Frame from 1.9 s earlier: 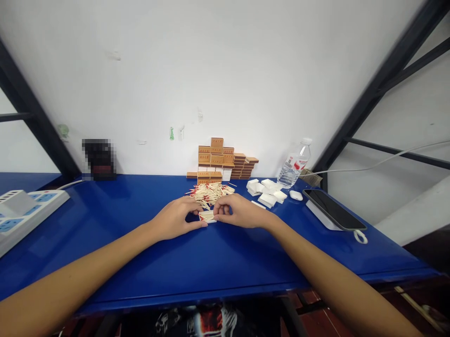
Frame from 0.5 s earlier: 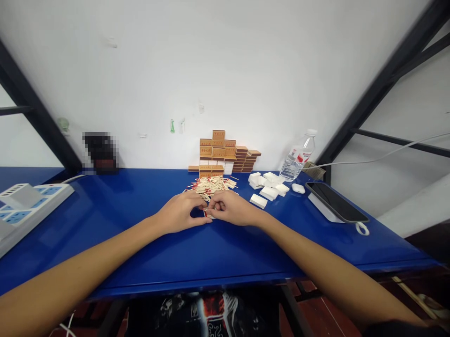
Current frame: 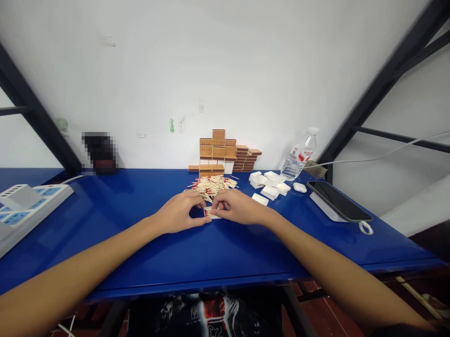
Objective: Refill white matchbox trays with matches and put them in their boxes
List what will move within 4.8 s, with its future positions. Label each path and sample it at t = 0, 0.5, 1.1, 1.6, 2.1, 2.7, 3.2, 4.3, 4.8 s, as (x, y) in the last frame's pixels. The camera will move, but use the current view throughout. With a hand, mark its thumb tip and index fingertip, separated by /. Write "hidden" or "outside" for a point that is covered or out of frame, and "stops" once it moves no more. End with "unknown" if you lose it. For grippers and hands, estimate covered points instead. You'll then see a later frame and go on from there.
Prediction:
right hand: (214, 212)/(215, 214) (215, 215)/(215, 215) (223, 201)/(226, 203) (235, 189)/(238, 192) (227, 192)/(232, 195) (221, 203)/(224, 205) (216, 209)/(219, 211) (211, 203)/(214, 203) (217, 208)/(216, 208)

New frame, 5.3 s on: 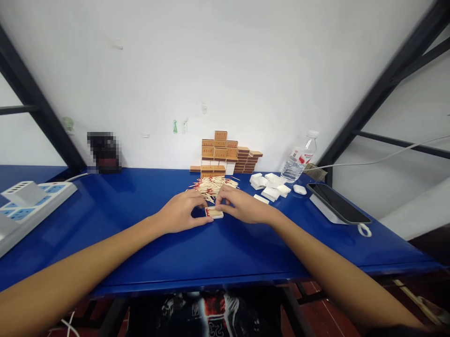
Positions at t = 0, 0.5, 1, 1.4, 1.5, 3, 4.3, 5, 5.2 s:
left hand: (213, 219)/(207, 211) (213, 220)/(208, 211) (214, 226)/(207, 217) (213, 223)/(206, 216) (212, 222)/(206, 214) (210, 211)/(212, 210) (213, 207)/(211, 209) (210, 219)/(208, 211) (210, 218)/(209, 210)
right hand: (218, 207)/(219, 210) (220, 212)/(219, 213) (208, 200)/(215, 200) (215, 200)/(218, 202) (219, 200)/(222, 202) (220, 213)/(224, 216) (220, 202)/(228, 206) (216, 212)/(219, 212) (218, 212)/(219, 212)

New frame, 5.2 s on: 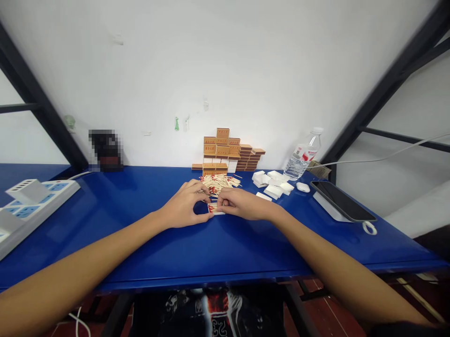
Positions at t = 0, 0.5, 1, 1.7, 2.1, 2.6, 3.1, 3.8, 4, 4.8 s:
red-tipped wooden match: hidden hidden hidden hidden (229, 201) (238, 204) (238, 204) (238, 204) (237, 204) (227, 206)
right hand: (220, 209)/(221, 210) (216, 209)/(216, 209) (217, 207)/(217, 209) (228, 196)/(225, 196) (228, 194)/(228, 196) (225, 196)/(226, 197) (226, 196)/(229, 198) (233, 194)/(233, 197) (239, 203)/(237, 204) (221, 197)/(224, 200)

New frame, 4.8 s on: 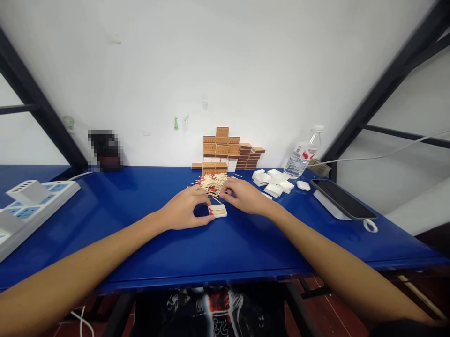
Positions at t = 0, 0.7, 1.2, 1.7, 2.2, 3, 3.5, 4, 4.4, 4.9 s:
red-tipped wooden match: (227, 205) (216, 207) hidden hidden hidden hidden hidden hidden hidden hidden
right hand: (220, 196)/(224, 199) (222, 205)/(220, 207) (218, 201)/(220, 202) (224, 196)/(227, 198) (222, 206)/(222, 208) (233, 196)/(233, 196) (228, 198)/(229, 200) (220, 210)/(222, 210) (221, 208)/(226, 209) (229, 193)/(234, 194)

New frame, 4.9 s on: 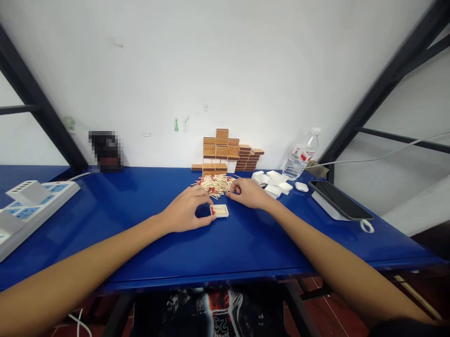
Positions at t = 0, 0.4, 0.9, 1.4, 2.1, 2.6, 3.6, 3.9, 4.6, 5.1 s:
right hand: (228, 194)/(234, 196) (238, 188)/(240, 191) (223, 205)/(223, 207) (219, 206)/(221, 207) (237, 190)/(234, 190) (235, 187)/(236, 188) (216, 198)/(219, 197) (215, 202)/(220, 202) (240, 185)/(242, 186) (240, 184)/(240, 187)

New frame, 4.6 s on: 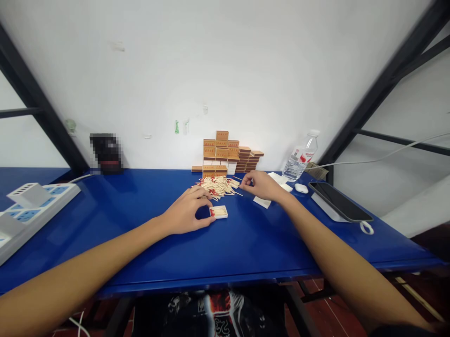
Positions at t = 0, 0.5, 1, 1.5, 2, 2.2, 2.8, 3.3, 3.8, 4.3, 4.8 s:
white matchbox tray with matches: (219, 213) (217, 210) (217, 211) (218, 212) (217, 210) (216, 210) (216, 210) (217, 208) (216, 202) (207, 190) (207, 187)
orange matchbox sleeve: (257, 153) (257, 153) (257, 153) (257, 153) (257, 153) (257, 153) (257, 153) (257, 153) (256, 150) (255, 153) (228, 170)
left hand: (214, 218)/(214, 210) (213, 217)/(213, 208) (214, 217)/(213, 210) (215, 218)/(214, 210) (213, 217)/(214, 208) (213, 217)/(213, 209) (213, 216)/(213, 209) (213, 215)/(214, 208) (212, 210)/(211, 202) (203, 197)/(201, 190) (204, 195)/(202, 188)
right hand: (240, 186)/(242, 188) (240, 186)/(240, 189) (221, 211)/(220, 214) (242, 182)/(243, 185) (241, 186)/(242, 189) (233, 187)/(234, 190) (222, 202)/(222, 204) (267, 170)/(268, 173) (259, 151)/(261, 157) (256, 154)/(260, 158) (235, 169)/(241, 173)

